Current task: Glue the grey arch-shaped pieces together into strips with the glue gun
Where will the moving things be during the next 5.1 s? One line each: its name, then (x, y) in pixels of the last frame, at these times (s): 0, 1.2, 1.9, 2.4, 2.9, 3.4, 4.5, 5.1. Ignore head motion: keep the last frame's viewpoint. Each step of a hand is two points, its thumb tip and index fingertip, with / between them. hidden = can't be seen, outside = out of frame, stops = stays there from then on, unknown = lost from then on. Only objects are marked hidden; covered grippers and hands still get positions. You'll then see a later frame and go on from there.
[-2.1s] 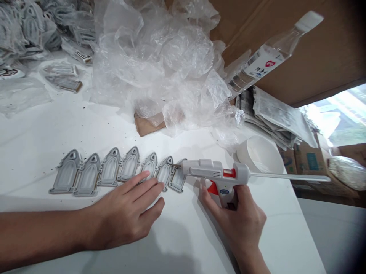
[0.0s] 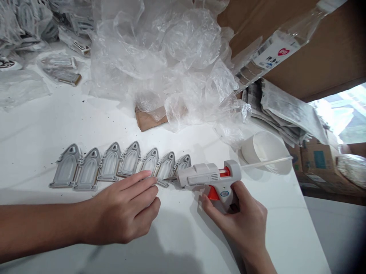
white hot glue gun with red trigger: (214, 179) (219, 167) (214, 168) (208, 167) (204, 166) (205, 167) (210, 169) (202, 175)
left hand: (153, 209)/(157, 202) (142, 205)/(148, 184) (143, 205)/(151, 181) (143, 203)/(151, 183) (143, 204)/(150, 184) (143, 204)/(150, 184) (141, 200)/(146, 182) (140, 198)/(143, 181)
right hand: (206, 192)/(226, 197) (202, 185)/(225, 194) (198, 183)/(223, 196) (192, 181)/(215, 192) (191, 181)/(211, 191) (193, 181)/(212, 192) (194, 182)/(216, 193) (195, 189)/(209, 193)

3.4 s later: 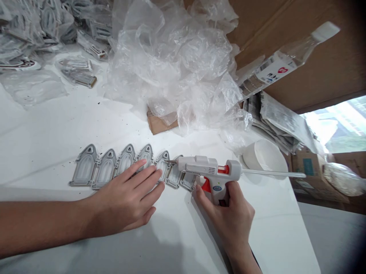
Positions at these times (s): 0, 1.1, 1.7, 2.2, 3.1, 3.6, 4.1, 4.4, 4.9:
white hot glue gun with red trigger: (213, 171) (218, 173) (210, 179) (208, 179) (224, 175) (205, 167) (200, 165) (195, 163) (195, 163)
left hand: (156, 204)/(163, 185) (155, 200)/(159, 184) (154, 199)/(157, 183) (153, 199)/(156, 183) (152, 202)/(154, 185) (135, 199)/(142, 184) (135, 198)/(142, 184) (134, 197)/(140, 184) (134, 198)/(138, 185)
right hand: (202, 184)/(220, 195) (203, 185)/(224, 196) (203, 191)/(216, 196) (200, 191)/(217, 198) (207, 191)/(231, 203) (188, 182)/(212, 194) (185, 178)/(206, 190) (183, 176)/(202, 186) (185, 175)/(200, 182)

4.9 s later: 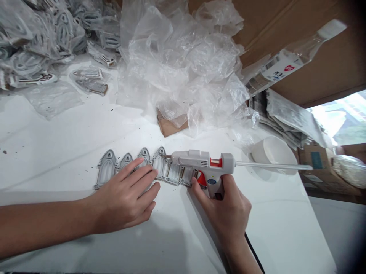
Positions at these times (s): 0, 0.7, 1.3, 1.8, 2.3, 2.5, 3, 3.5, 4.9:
white hot glue gun with red trigger: (208, 164) (209, 166) (215, 169) (209, 171) (206, 172) (206, 172) (206, 173) (210, 170) (197, 163)
left hand: (154, 199)/(156, 187) (154, 199)/(155, 187) (153, 195)/(152, 185) (153, 195)/(151, 187) (154, 194)/(151, 186) (153, 194)/(151, 185) (153, 195)/(150, 187) (140, 195)/(139, 187) (134, 196)/(141, 183)
right hand: (199, 176)/(214, 182) (201, 176)/(216, 183) (204, 183)/(225, 196) (204, 186)/(222, 198) (199, 186)/(219, 196) (201, 186)/(220, 196) (201, 188)/(220, 196) (195, 186)/(220, 200) (185, 178)/(205, 192)

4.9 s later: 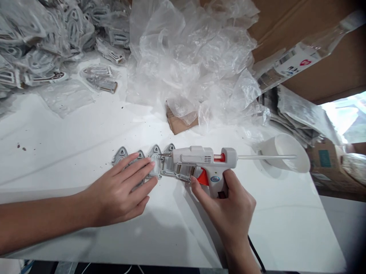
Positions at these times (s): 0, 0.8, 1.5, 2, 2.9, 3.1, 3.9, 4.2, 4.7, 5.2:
white hot glue gun with red trigger: (210, 161) (204, 161) (206, 161) (211, 165) (203, 170) (204, 171) (208, 172) (208, 172) (217, 168) (225, 166)
right hand: (197, 176)/(218, 189) (194, 174)/(211, 183) (196, 175)/(215, 186) (199, 182)/(220, 191) (201, 187)/(218, 195) (201, 187)/(216, 192) (201, 185)/(222, 192) (202, 186)/(222, 193) (205, 183)/(229, 196) (205, 183)/(233, 198)

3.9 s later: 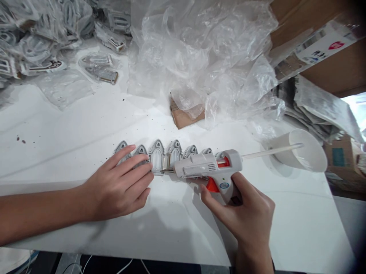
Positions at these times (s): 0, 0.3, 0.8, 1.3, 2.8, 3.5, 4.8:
white hot glue gun with red trigger: (214, 169) (214, 170) (224, 165) (233, 163) (200, 163) (201, 163) (196, 163)
left hand: (149, 183)/(153, 176) (149, 183)/(151, 176) (149, 183)/(153, 176) (148, 185)/(151, 180) (130, 190)/(138, 184) (131, 191)/(140, 184) (126, 197)/(135, 190)
right hand: (206, 183)/(229, 191) (207, 183)/(229, 191) (210, 181)/(236, 195) (210, 180)/(240, 198) (186, 178)/(206, 191) (189, 179)/(204, 184) (185, 177)/(200, 184)

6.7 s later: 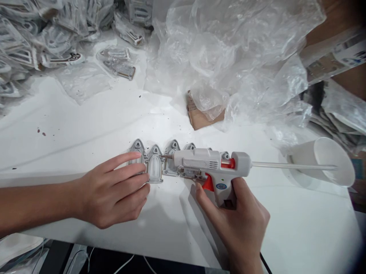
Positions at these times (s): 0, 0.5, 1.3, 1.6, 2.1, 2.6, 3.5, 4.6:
white hot glue gun with red trigger: (217, 167) (216, 174) (214, 175) (216, 176) (220, 174) (207, 165) (193, 162) (196, 161)
left hand: (141, 194)/(145, 190) (143, 194)/(145, 189) (142, 194)/(145, 188) (142, 193)/(146, 188) (138, 188)/(139, 185) (123, 180)/(130, 175) stops
right hand: (202, 183)/(224, 195) (205, 191)/(228, 202) (207, 194)/(226, 196) (209, 195)/(229, 200) (205, 194)/(231, 201) (187, 177)/(214, 194) (181, 176)/(198, 188) (181, 175)/(201, 183)

